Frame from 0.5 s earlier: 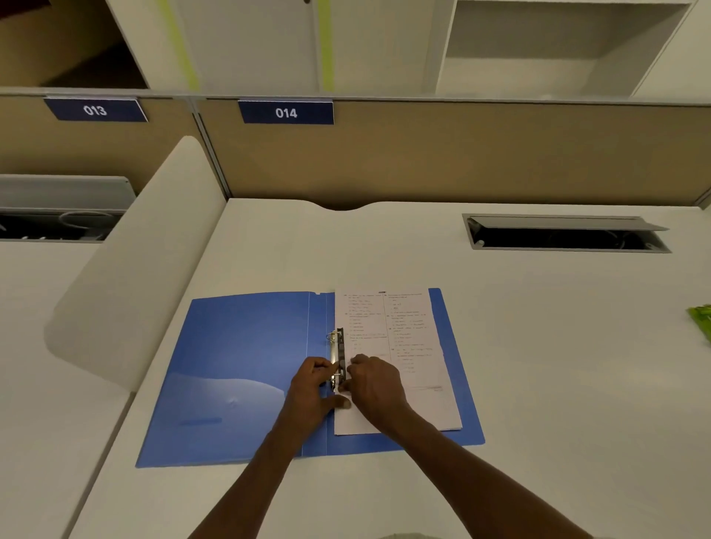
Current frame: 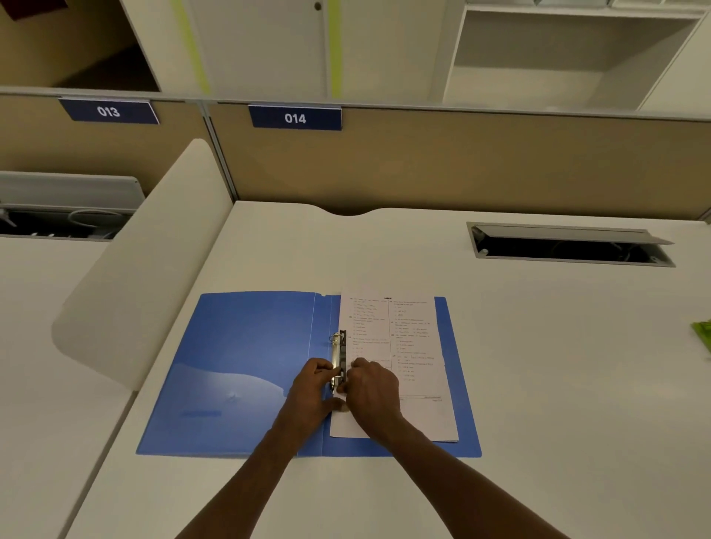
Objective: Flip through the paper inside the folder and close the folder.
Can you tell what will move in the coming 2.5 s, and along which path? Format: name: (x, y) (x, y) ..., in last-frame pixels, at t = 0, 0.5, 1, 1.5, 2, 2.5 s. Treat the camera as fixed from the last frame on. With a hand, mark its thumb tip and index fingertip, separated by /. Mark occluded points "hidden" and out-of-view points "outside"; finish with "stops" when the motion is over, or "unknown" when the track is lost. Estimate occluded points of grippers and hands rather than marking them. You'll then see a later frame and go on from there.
blue ring binder folder: (317, 372) (317, 372) (318, 376) (314, 376) (348, 380) (396, 370)
left hand: (349, 402)/(340, 374) (307, 389)/(293, 375) (224, 403)/(153, 413) (173, 369)/(135, 385) (267, 320)/(286, 324) (376, 401)/(356, 364)
right hand: (338, 388)/(349, 377) (370, 390)/(381, 367) (421, 416)/(462, 393) (420, 418)/(460, 400) (420, 419)/(459, 401) (485, 381)/(469, 407)

